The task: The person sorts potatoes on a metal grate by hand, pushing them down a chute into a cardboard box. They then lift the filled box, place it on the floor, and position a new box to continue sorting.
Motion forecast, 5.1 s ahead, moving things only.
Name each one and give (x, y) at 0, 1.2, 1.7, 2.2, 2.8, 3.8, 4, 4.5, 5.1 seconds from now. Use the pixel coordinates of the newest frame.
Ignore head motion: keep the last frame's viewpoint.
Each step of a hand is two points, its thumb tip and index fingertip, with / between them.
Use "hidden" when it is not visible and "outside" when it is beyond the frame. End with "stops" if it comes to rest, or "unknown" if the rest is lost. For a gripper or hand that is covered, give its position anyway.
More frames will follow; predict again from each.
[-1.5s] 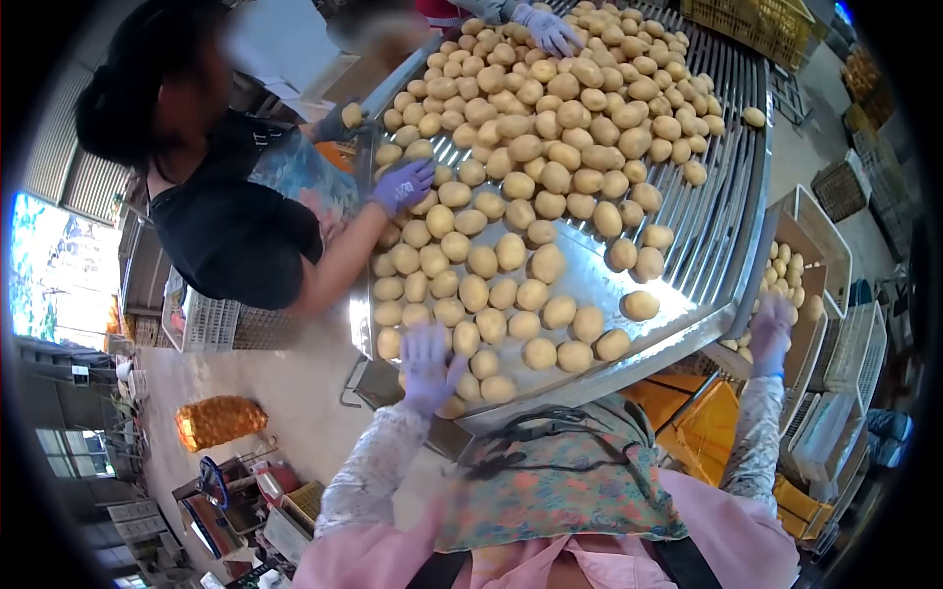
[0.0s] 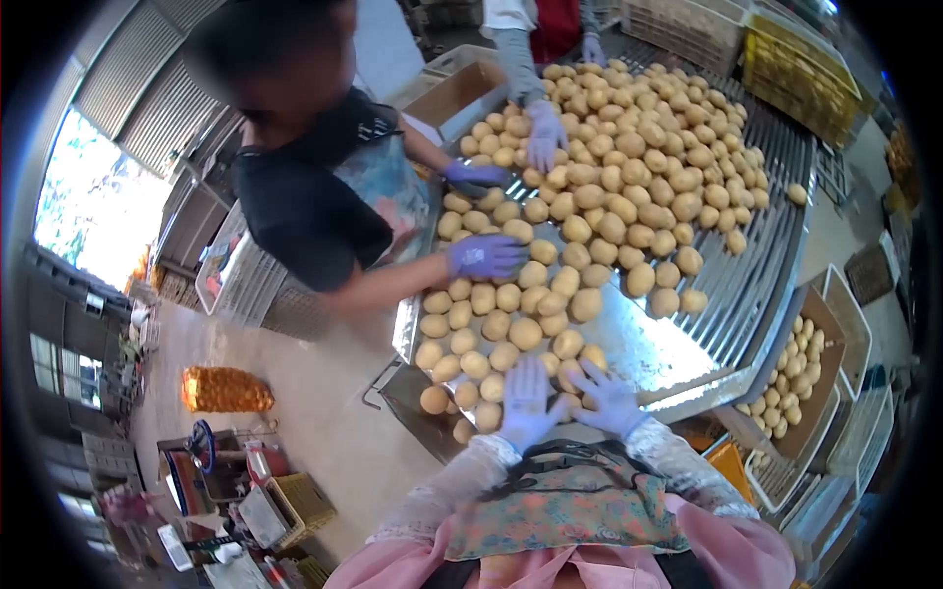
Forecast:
yellow potato: hidden hidden (558, 391) (549, 394) (664, 414) hidden hidden hidden hidden
left hand: (556, 398)/(545, 366) (473, 380)/(470, 350) (513, 398)/(514, 369) (478, 292)/(466, 277) (560, 373)/(557, 337) (531, 371)/(531, 339) (566, 385)/(563, 355) (531, 362)/(518, 332) (592, 361)/(582, 326)
right hand: (580, 409)/(577, 376) (547, 423)/(536, 399) (566, 398)/(545, 376) (556, 404)/(548, 388) (671, 407)/(665, 391) (713, 435)/(724, 411) (650, 404)/(660, 360) (554, 379)/(547, 362) (593, 285)/(602, 246)

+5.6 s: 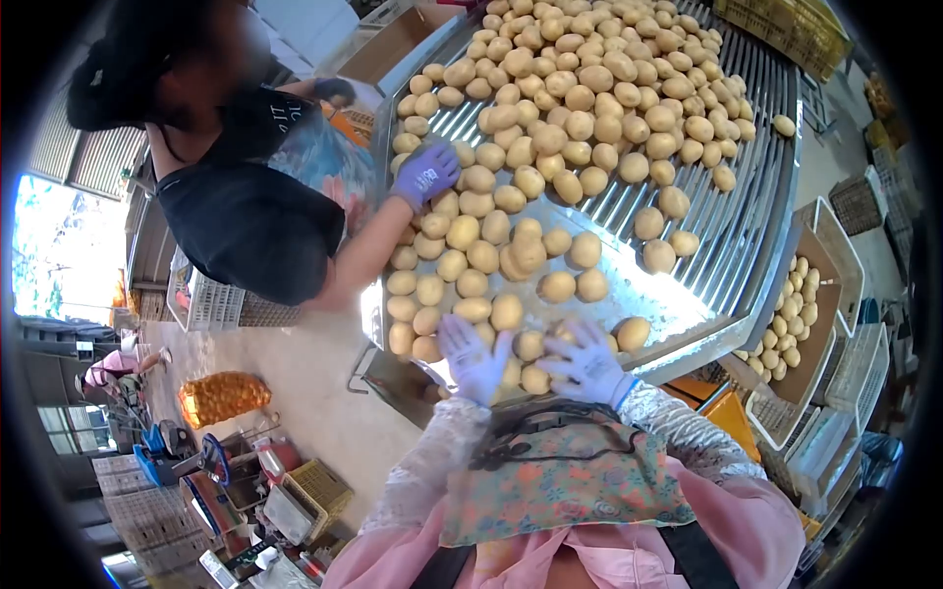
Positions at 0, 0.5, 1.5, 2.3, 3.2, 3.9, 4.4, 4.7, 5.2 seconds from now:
yellow potato: (632, 334) (598, 356) hidden hidden hidden hidden hidden hidden hidden
yellow potato: (659, 256) (659, 256) (659, 256) (648, 227) hidden hidden hidden hidden hidden
left hand: (507, 341)/(465, 316) (510, 355)/(489, 317) (497, 339)/(479, 309) (511, 367)/(496, 327) (494, 325)/(467, 296) (515, 324)/(497, 290) (464, 390)/(464, 359) (512, 363)/(502, 329) (515, 318)/(489, 289)
right hand: (559, 384)/(545, 362) (585, 330)/(579, 296) (806, 344)/(818, 338) (644, 249)/(652, 217) (611, 227)/(623, 199) (797, 326)/(816, 314) (564, 381)/(570, 331) (563, 385)/(553, 355) (555, 321)/(547, 278)

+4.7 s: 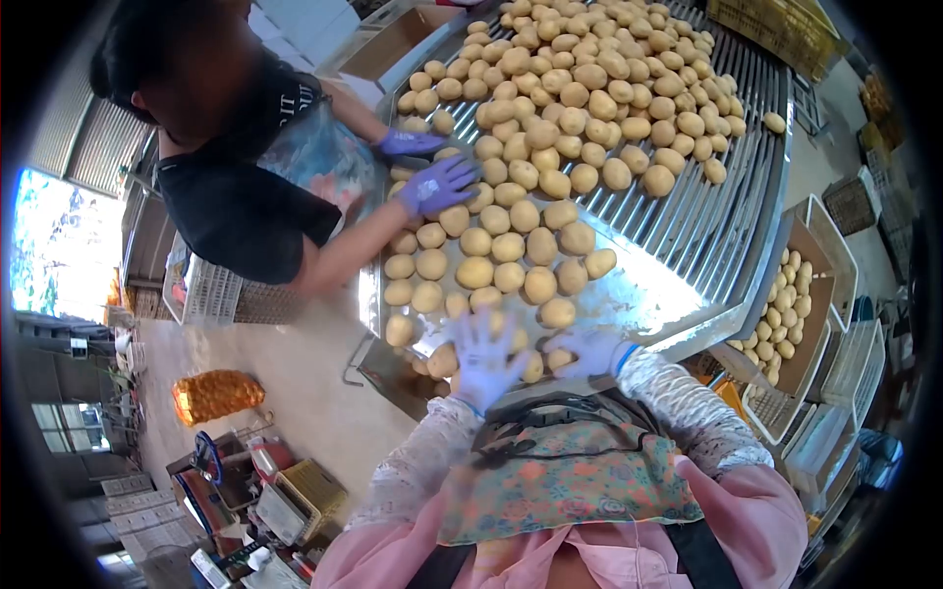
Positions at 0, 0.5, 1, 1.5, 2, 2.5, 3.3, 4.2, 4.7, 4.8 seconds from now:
small yellow potato: hidden hidden (614, 340) (710, 441) hidden hidden hidden hidden hidden hidden
large yellow potato: hidden hidden hidden hidden hidden hidden (618, 205) (615, 261) (777, 295) hidden
left hand: (509, 349)/(499, 315) (511, 306)/(486, 277) (560, 294)/(540, 259) (478, 349)/(473, 315) (464, 368)/(455, 337) (507, 330)/(498, 296) (484, 339)/(459, 306) (563, 356)/(557, 312) (538, 326)/(516, 287) (551, 356)/(538, 313)
right hand: (559, 372)/(549, 342) (551, 308)/(543, 265) (610, 351)/(613, 323) (725, 413)/(735, 399) (570, 366)/(581, 303) (599, 167)/(602, 140) (611, 214)/(608, 202) (632, 236)/(603, 241) (758, 295)/(773, 279) (695, 303)/(703, 277)

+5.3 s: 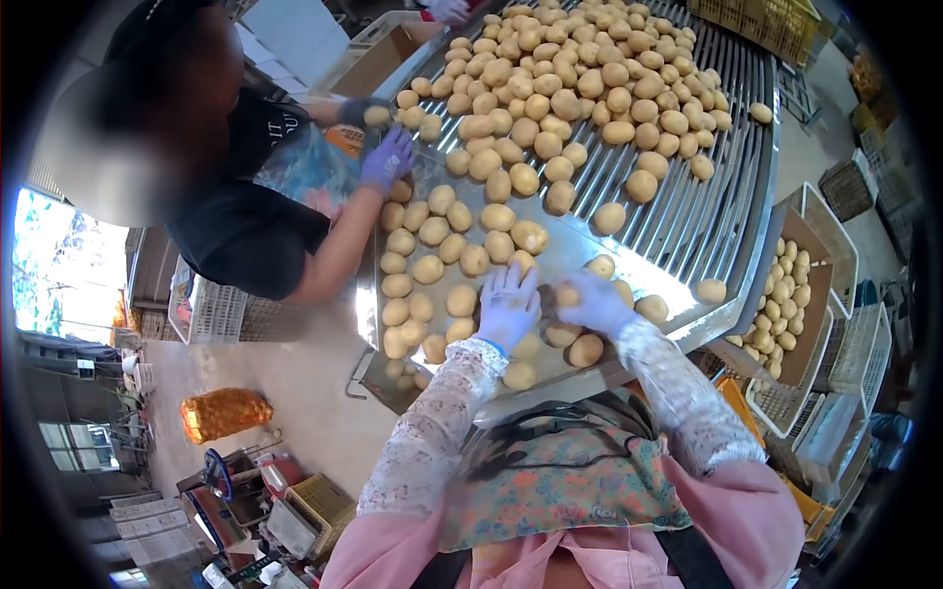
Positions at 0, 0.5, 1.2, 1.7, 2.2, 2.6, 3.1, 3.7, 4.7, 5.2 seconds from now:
yellow potato: hidden (617, 298) (589, 311) (797, 300) hidden hidden hidden hidden hidden hidden
yellow potato: (710, 292) (710, 292) (710, 292) (710, 292) (710, 292) (710, 292) (710, 292) (569, 357) (752, 304) hidden
left hand: (534, 294)/(529, 269) (584, 277)/(575, 251) (520, 344)/(498, 313) (453, 305)/(428, 282) (495, 364)/(494, 336) (490, 265)/(480, 242) (523, 381)/(527, 344) (506, 395)/(505, 361) (523, 359)/(529, 326) (561, 352)/(555, 314)
right hand: (574, 317)/(570, 283) (726, 310)/(719, 299) (598, 331)/(582, 308) (788, 304)/(808, 294) (569, 352)/(583, 298) (586, 349)/(582, 326) (750, 310)/(751, 297) (562, 351)/(566, 300) (757, 296)/(745, 290) (654, 177)/(668, 154)

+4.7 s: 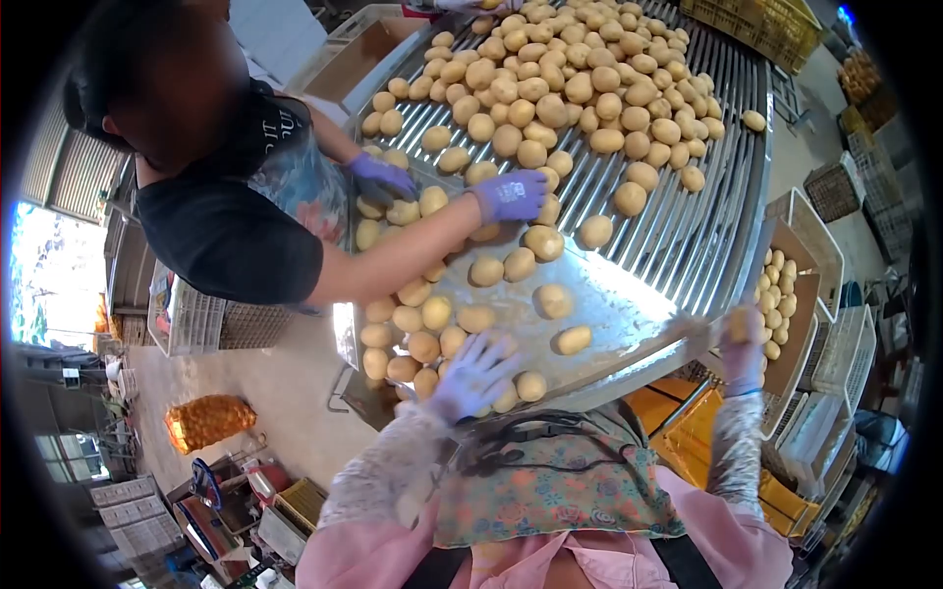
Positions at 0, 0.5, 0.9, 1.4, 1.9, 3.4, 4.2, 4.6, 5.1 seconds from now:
left hand: (506, 379)/(512, 348) (545, 373)/(539, 334) (485, 314)/(448, 288) (517, 305)/(479, 276) (511, 336)/(480, 305) (460, 371)/(435, 344) (467, 335)/(443, 310) (445, 397)/(437, 369) (539, 378)/(530, 339)
right hand: (744, 316)/(733, 309) (643, 190)/(659, 165) (615, 180)/(611, 169) (634, 118)/(633, 114) (613, 297)/(622, 261) (544, 377)/(535, 353) (505, 408)/(477, 399) (520, 395)/(493, 359) (561, 358)/(557, 332)

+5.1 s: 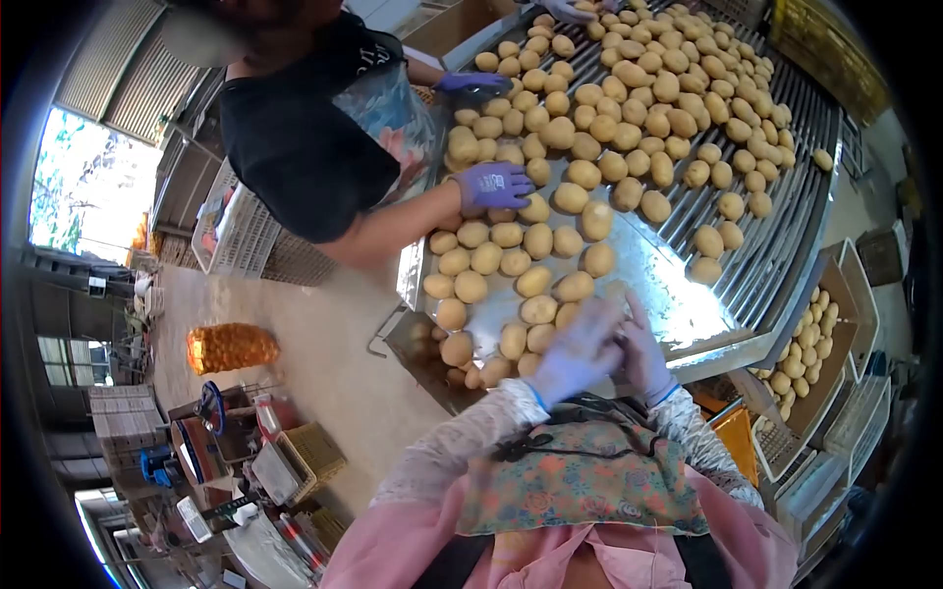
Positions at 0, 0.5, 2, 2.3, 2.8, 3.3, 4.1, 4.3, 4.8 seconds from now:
yellow potato: hidden hidden (559, 362) (549, 362) (737, 343) hidden hidden hidden hidden
left hand: (600, 348)/(600, 307) (570, 299)/(556, 265) (512, 358)/(506, 324) (565, 283)/(557, 247) (631, 295)/(630, 264) (631, 296)/(635, 261) (582, 342)/(579, 307) (524, 356)/(524, 331) (771, 288)/(780, 283)
right hand: (625, 332)/(623, 308) (754, 318)/(767, 296) (577, 366)/(572, 321) (559, 374)/(545, 347) (735, 343)/(734, 325) (691, 363)/(689, 335) (714, 331)/(739, 291) (641, 330)/(657, 289) (770, 398)/(754, 403)

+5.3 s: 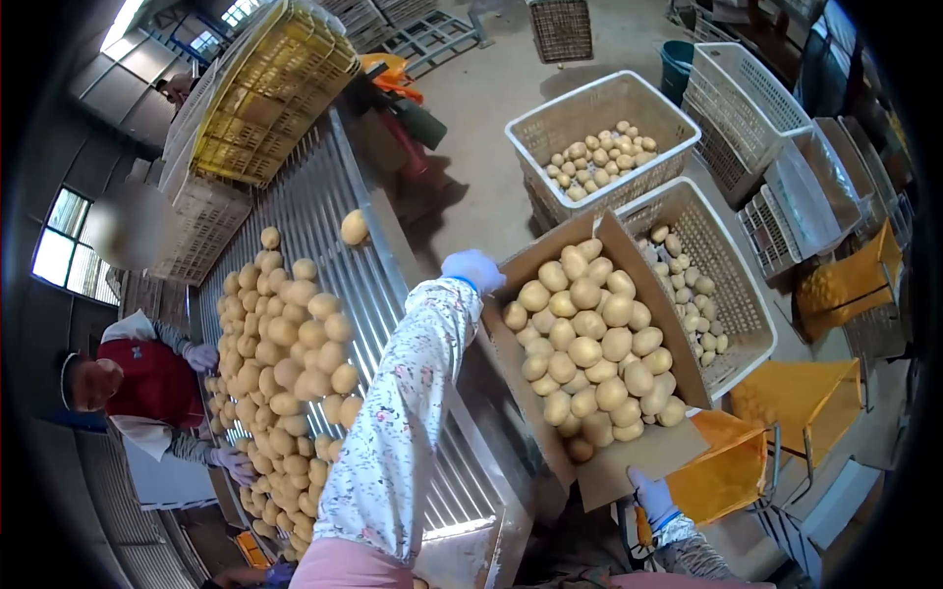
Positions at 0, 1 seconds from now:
cardboard box of potatoes: (592, 353) (549, 479)
left hand: (507, 283)/(493, 275) (275, 497)/(263, 475)
right hand: (631, 469)/(631, 468) (827, 506)/(839, 467)

